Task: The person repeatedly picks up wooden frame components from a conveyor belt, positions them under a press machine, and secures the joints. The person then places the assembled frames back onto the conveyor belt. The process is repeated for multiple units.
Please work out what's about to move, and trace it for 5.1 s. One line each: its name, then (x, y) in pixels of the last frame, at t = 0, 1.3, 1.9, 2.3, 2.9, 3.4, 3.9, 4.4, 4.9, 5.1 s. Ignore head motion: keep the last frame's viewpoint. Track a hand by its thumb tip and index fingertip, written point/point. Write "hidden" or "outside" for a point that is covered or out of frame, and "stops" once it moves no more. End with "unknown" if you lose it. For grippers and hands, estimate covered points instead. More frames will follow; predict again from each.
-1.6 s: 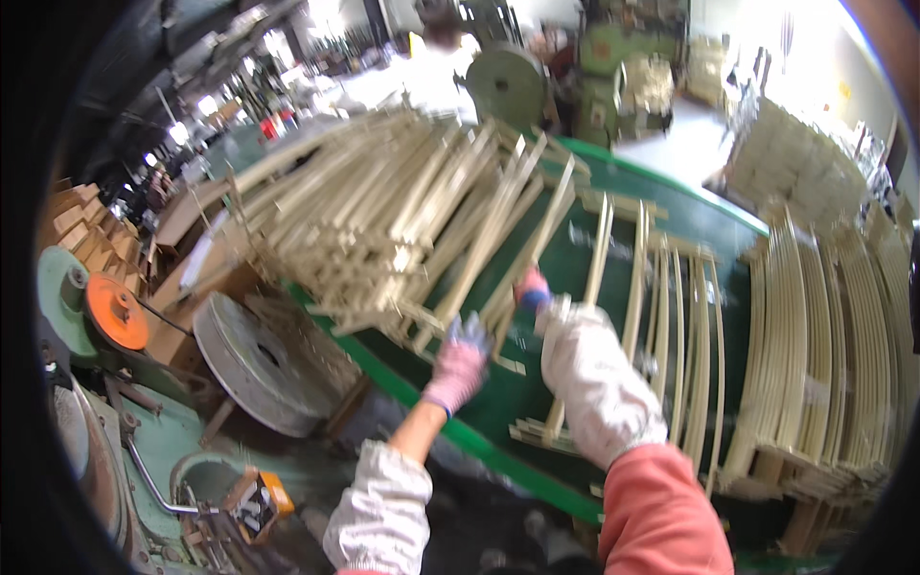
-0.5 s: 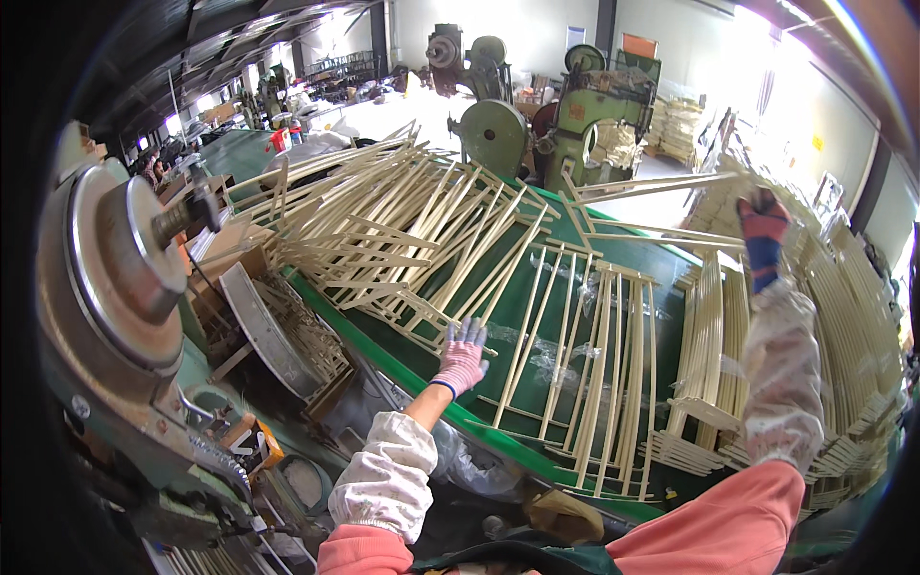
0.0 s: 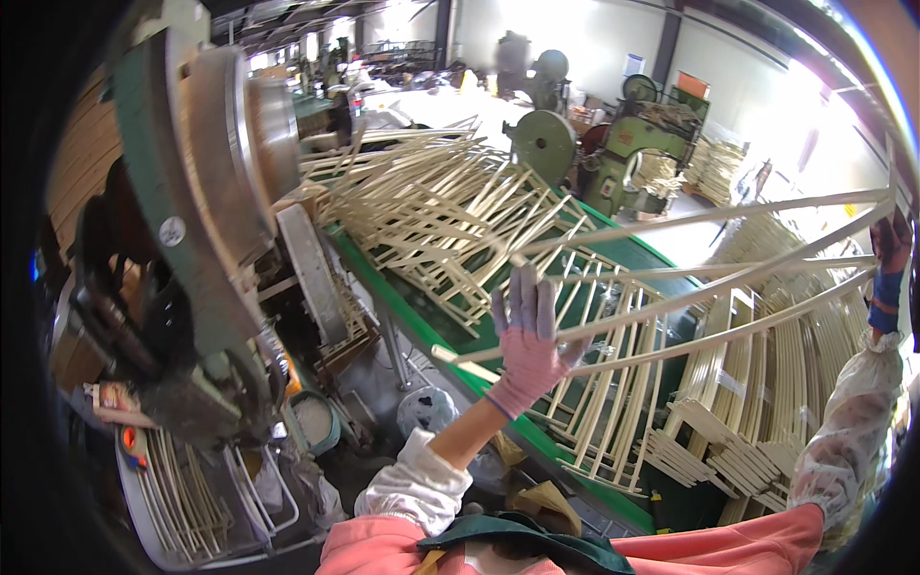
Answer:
pair of cream two-rail frames: (683, 287) (368, 509) (383, 508) (368, 495) (374, 493) (373, 518) (346, 495) (343, 484) (343, 494) (345, 494)
left hand: (588, 333)/(539, 276) (290, 497)/(337, 491) (337, 490)/(327, 471) (324, 473)/(328, 468) (339, 476)/(358, 478) (277, 491)/(287, 506) (304, 480)/(297, 456) (296, 458)/(299, 458) (298, 479)/(304, 483) (309, 501)/(313, 495)
right hand: (878, 217)/(877, 204) (387, 512)/(365, 499) (380, 517)/(368, 498) (390, 509)/(370, 483) (411, 496)/(380, 480) (417, 499)/(401, 492) (356, 493)/(318, 480) (353, 421)/(343, 413) (373, 419)/(372, 406) (378, 417)/(377, 403)

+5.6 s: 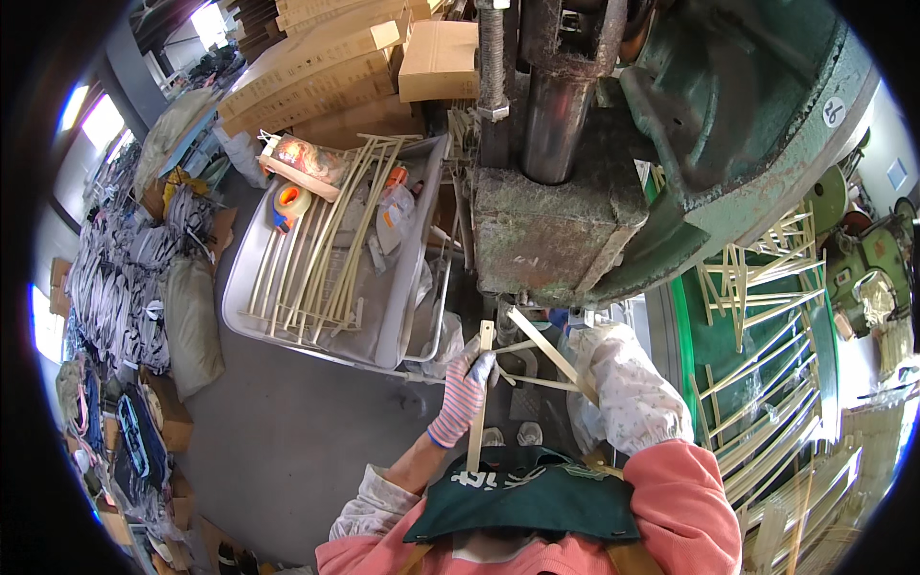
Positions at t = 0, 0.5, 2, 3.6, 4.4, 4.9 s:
pair of cream two-rail frames: (517, 374) (514, 375) (510, 371) (506, 355) (425, 438) (431, 466)
left hand: (489, 353)/(496, 361) (486, 344)/(492, 346) (500, 331)/(503, 305) (461, 359)/(462, 373) (291, 391)/(277, 395) (234, 448)/(244, 445)
right hand: (587, 329)/(597, 315) (518, 313)/(516, 285) (527, 348)/(522, 311) (558, 358)/(555, 371) (597, 395)/(591, 396) (656, 416)/(626, 391)

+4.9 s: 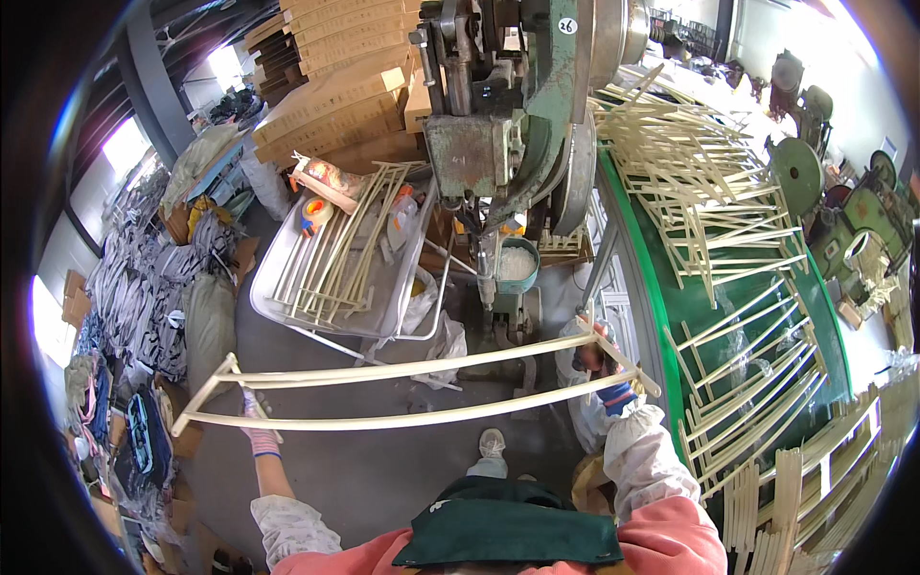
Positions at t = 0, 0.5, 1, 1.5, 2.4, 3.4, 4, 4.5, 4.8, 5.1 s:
pair of cream two-rail frames: (417, 391) (476, 384) (482, 320) (490, 301) (491, 308) (500, 314) (488, 300) (484, 304) (481, 302) (478, 299)
left hand: (245, 393)/(254, 396) (482, 392)/(477, 370) (472, 301)/(475, 301) (490, 264)/(490, 270) (481, 278)/(485, 277) (481, 271)/(484, 260) (474, 259)/(484, 255) (477, 261)/(484, 264) stops
right hand: (617, 336)/(585, 317) (493, 360)/(483, 321) (532, 302)/(527, 292) (511, 292)/(503, 281) (529, 285)/(533, 284) (494, 267)/(492, 268) (491, 259)/(492, 271) (499, 267)/(493, 274) stops

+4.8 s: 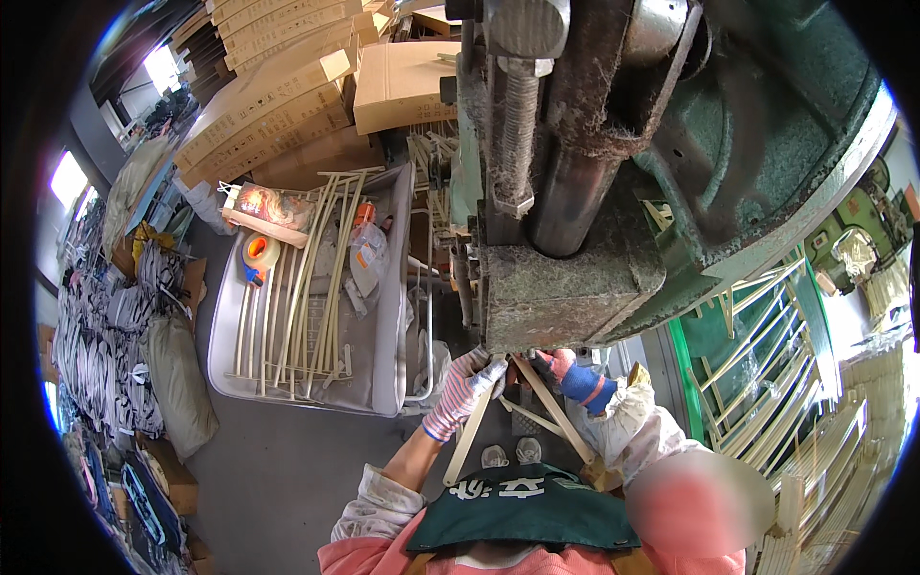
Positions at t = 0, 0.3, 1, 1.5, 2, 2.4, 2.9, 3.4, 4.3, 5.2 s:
pair of cream two-rail frames: (513, 407) (509, 404) (505, 395) (509, 382) (510, 374) (535, 415) (656, 454) (704, 357) (753, 187) (782, 224)
left hand: (504, 363)/(510, 365) (504, 358)/(510, 361) (507, 365)/(515, 358) (463, 416)/(464, 435) (461, 412)/(465, 430) (447, 456)/(445, 446) (666, 457)/(692, 426) (774, 474)/(775, 466) (705, 406)/(706, 399) (669, 438)/(669, 429)
right hand: (525, 350)/(516, 357) (525, 350)/(516, 358) (516, 359)/(506, 362) (566, 389)/(558, 387) (574, 381)/(567, 382) (633, 444)/(636, 431) (780, 491)/(760, 506) (765, 515)/(776, 490) (711, 164)/(725, 156) (703, 393)/(704, 393)

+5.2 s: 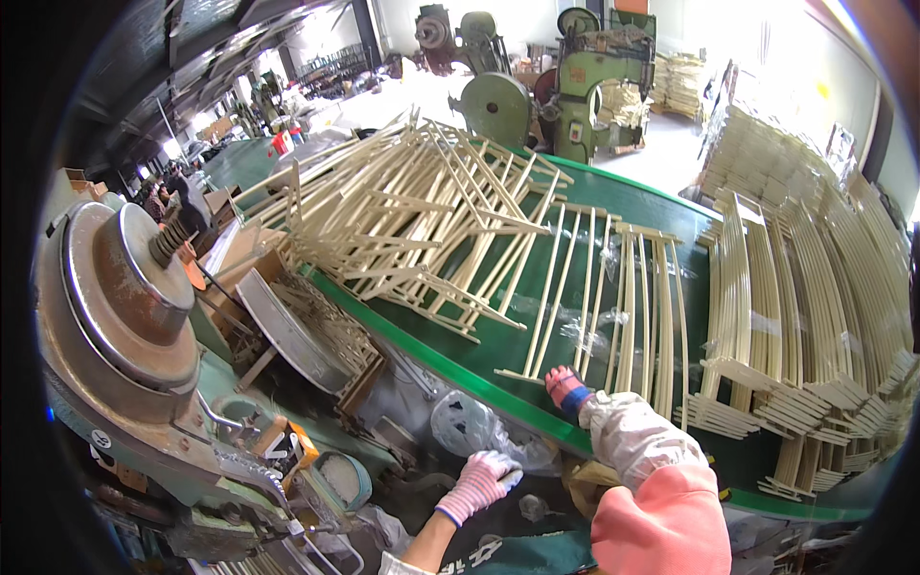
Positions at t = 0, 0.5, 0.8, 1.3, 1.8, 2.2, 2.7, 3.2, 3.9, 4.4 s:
pair of cream two-rail frames: (482, 187) (482, 187) (543, 197) (514, 193) (533, 202) (500, 209) (483, 216) (477, 215) (482, 225) (482, 225)
cream two-rail frame: (566, 295) (595, 319) (591, 321) (584, 318) (582, 313) (554, 296) (554, 296) (554, 296) (542, 318) (551, 318)
left hand: (518, 476)/(514, 468) (519, 287)/(512, 275) (603, 259)/(596, 236) (580, 224)/(578, 225) (553, 266)/(549, 255) (467, 256)/(467, 252) (438, 203)/(428, 197) (409, 228)/(393, 230) (454, 298)/(452, 296) (510, 350)/(520, 331)
right hand: (550, 386)/(552, 384) (602, 408)/(607, 403) (592, 431)/(594, 426) (587, 430)/(585, 420) (572, 425)/(578, 413) (500, 287)/(500, 258) (487, 310)/(475, 289) (468, 307)/(466, 274) (500, 442)/(505, 426) (522, 432)/(524, 429)

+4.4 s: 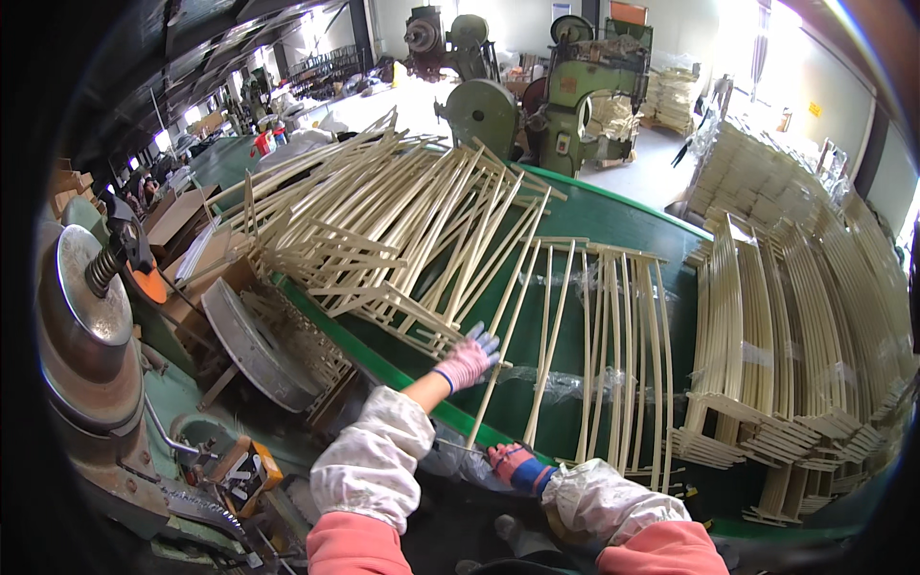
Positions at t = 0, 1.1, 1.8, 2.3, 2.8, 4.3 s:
cream two-rail frame: (528, 342) (553, 372) (546, 368) (545, 368) (544, 359) (553, 361)
pair of cream two-rail frames: (630, 362) (630, 362) (630, 362) (625, 387) (632, 368) (751, 177)
left hand: (483, 376)/(494, 355) (475, 345)/(474, 340) (465, 354)/(468, 351) (474, 366)/(477, 355) (552, 475)/(550, 451) (616, 463)/(583, 416)
right hand: (494, 462)/(496, 458) (553, 511)/(558, 501) (530, 486)/(530, 484) (617, 525)/(620, 511) (632, 480)/(635, 474) unknown

